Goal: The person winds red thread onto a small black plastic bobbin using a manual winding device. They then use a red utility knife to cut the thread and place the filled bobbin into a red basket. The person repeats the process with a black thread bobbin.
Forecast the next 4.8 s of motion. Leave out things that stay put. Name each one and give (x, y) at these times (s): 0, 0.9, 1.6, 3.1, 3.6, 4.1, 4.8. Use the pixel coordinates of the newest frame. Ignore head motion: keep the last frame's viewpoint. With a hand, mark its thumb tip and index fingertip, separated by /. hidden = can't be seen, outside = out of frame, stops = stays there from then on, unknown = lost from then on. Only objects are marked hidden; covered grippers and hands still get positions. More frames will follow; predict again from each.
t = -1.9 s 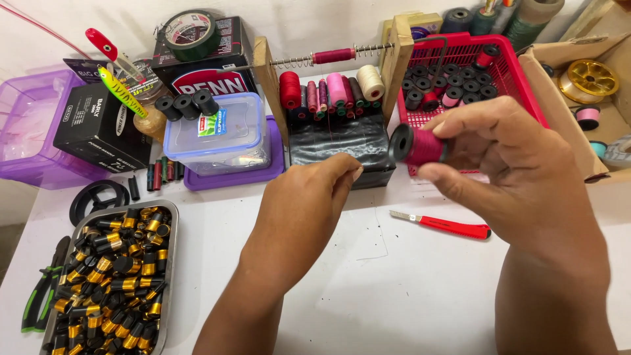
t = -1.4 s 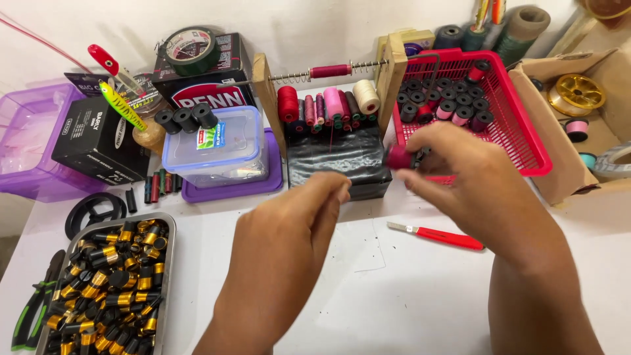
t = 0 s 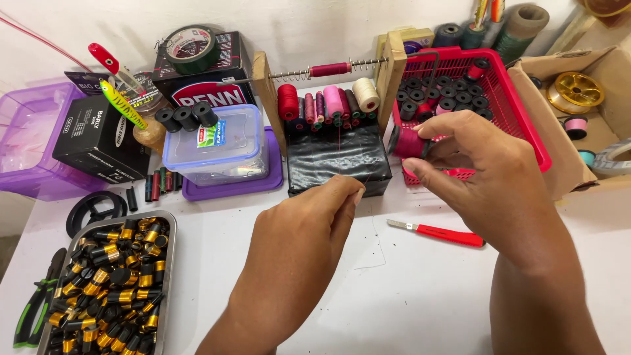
black bobbin with dark red thread: (410, 143) (406, 172) (409, 140) (398, 141) (416, 130) (438, 110) (405, 188)
left hand: (353, 199)/(355, 200) (355, 187)/(352, 192) (348, 211)/(349, 215) (339, 200)/(340, 207) (346, 196)/(347, 201) (356, 185)/(357, 191) (353, 174)/(354, 175)
right hand: (411, 168)/(419, 136) (416, 201)/(424, 161) (408, 163)/(421, 136) (399, 164)/(414, 136) (416, 148)/(434, 120) (438, 140)/(462, 103) (427, 219)/(423, 168)

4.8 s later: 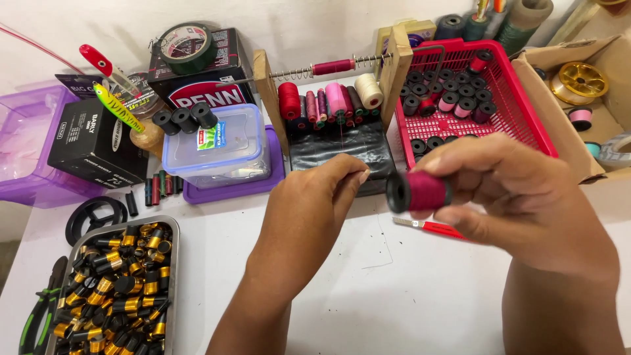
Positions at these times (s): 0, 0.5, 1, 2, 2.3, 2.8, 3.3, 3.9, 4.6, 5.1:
black bobbin with dark red thread: (419, 191) (401, 166) (425, 130) (397, 198) (424, 143) (428, 134) (431, 133) (411, 174) (412, 153) (423, 140)
left hand: (364, 177)/(364, 177) (344, 190)/(347, 189) (362, 199)/(363, 205) (334, 167)/(337, 164) (360, 200)/(360, 201) (363, 200)/(362, 203) (362, 192)/(359, 198) (359, 182)/(356, 186) (354, 192)/(353, 197) (366, 197)/(365, 200)
right hand: (443, 223)/(438, 170) (409, 192)/(403, 163) (429, 163)/(442, 124) (409, 222)/(402, 196) (431, 170)/(437, 135) (432, 164)/(445, 128) (438, 164)/(459, 128) (432, 196)/(423, 162) (419, 181)/(423, 153) (427, 171)/(436, 135)

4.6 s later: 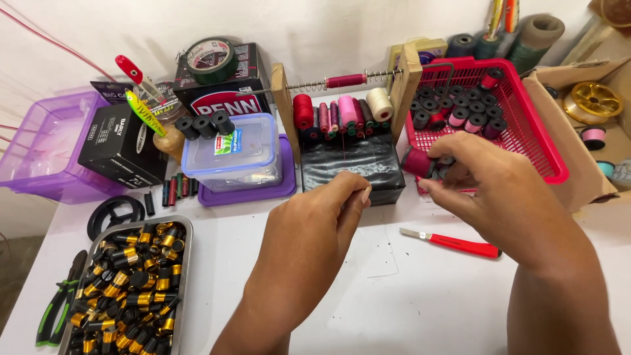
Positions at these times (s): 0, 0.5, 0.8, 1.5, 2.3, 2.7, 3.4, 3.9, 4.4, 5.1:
black bobbin with dark red thread: (418, 164) (429, 152) (427, 148) (426, 160) (415, 168) (423, 157) (422, 166) (417, 161) (418, 163) (409, 170)
left hand: (361, 197)/(359, 203) (372, 202)/(371, 206) (372, 200)/(369, 206) (375, 193)/(371, 200) (368, 199)/(365, 205) (376, 202)/(375, 206) (410, 194)/(403, 150) (404, 182)/(402, 160) (405, 183)/(405, 166) (394, 176)/(396, 184)
right hand: (424, 191)/(429, 164) (432, 181)/(441, 147) (434, 177)/(446, 146) (446, 182)/(445, 152) (425, 195)/(430, 168) (431, 188)/(437, 150) (445, 176)/(438, 156) (429, 185)/(419, 140) (427, 178)/(408, 150) (395, 182)/(398, 152)

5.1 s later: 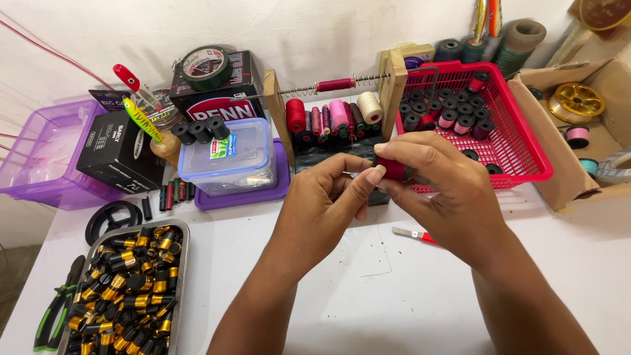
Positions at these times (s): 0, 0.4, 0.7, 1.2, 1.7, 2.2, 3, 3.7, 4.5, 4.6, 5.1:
black bobbin with dark red thread: (392, 168) (394, 163) (392, 167) (390, 172) (387, 177) (392, 176) (397, 150) (445, 129) (469, 116) (467, 111) (459, 140)
left hand: (378, 174)/(381, 182) (374, 170)/(382, 184) (373, 171)/(378, 196) (371, 171)/(372, 206) (360, 174)/(370, 210) (365, 188)/(370, 204) (375, 183)/(376, 184) (422, 177)/(411, 179) (444, 171)/(433, 172) (441, 168)/(433, 170) (426, 176)/(424, 186)
right hand: (380, 180)/(381, 151) (382, 183)/(382, 148) (383, 183)/(383, 150) (388, 189)/(384, 154) (380, 195)/(379, 163) (381, 188)/(379, 161) (396, 171)/(388, 133) (437, 145)/(458, 127) (470, 121)/(455, 105) (467, 115)/(459, 108) (454, 138)/(455, 111)

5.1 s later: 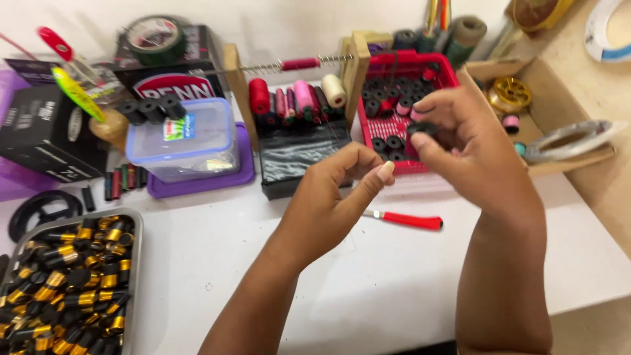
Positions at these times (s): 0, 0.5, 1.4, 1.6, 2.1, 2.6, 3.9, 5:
black bobbin with dark red thread: (420, 140) (377, 183) (348, 210) (349, 222) (348, 234) (352, 216) (343, 221) (339, 235)
left hand: (389, 170)/(388, 179) (336, 192)/(348, 205) (321, 214)/(331, 213) (320, 216)/(329, 216) (327, 218)/(335, 221) (314, 213)/(321, 202) (339, 233)/(333, 204) (335, 237)/(334, 229)
right hand: (416, 138)/(417, 114) (376, 187)/(369, 171) (358, 220)/(353, 196) (358, 232)/(349, 210) (364, 238)/(350, 219) (365, 227)/(357, 203) (325, 118)/(323, 124) (371, 154)/(364, 151)

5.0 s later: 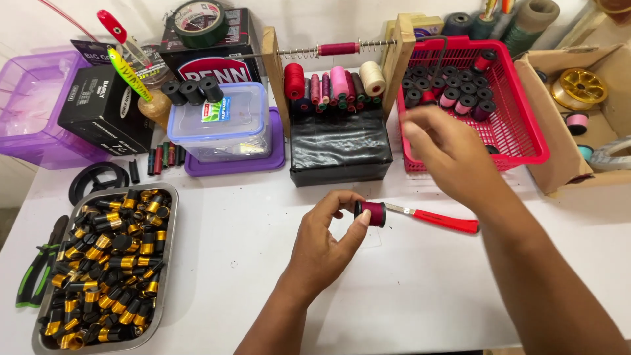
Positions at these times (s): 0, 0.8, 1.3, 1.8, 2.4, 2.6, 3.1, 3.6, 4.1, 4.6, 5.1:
black bobbin with dark red thread: (370, 213) (346, 266) (333, 273) (336, 256) (338, 250) (336, 251) (338, 230) (360, 207) (358, 215) (326, 228) (306, 251)
red utility knife: (435, 219) (426, 222) (427, 205) (409, 188) (391, 215) (383, 210) (397, 214) (431, 188) (416, 184) (405, 216) (373, 225)
left hand: (366, 215)/(365, 207) (345, 270)/(346, 262) (324, 258)/(342, 268) (335, 229)/(342, 251) (342, 229)/(355, 238) (345, 232)/(351, 239) (328, 205)/(347, 163) (348, 169)/(374, 201) (359, 180)/(362, 208) (327, 196)/(320, 167) (314, 227)/(311, 212)
right hand: (408, 126)/(399, 124) (427, 236)/(435, 223) (432, 217)/(431, 210) (412, 194)/(394, 180) (395, 228)/(385, 216) (385, 221)/(376, 205) (400, 225)/(392, 203) (425, 201)/(426, 175) (415, 198)/(413, 173) (410, 231)/(403, 212) (377, 232)/(372, 217)

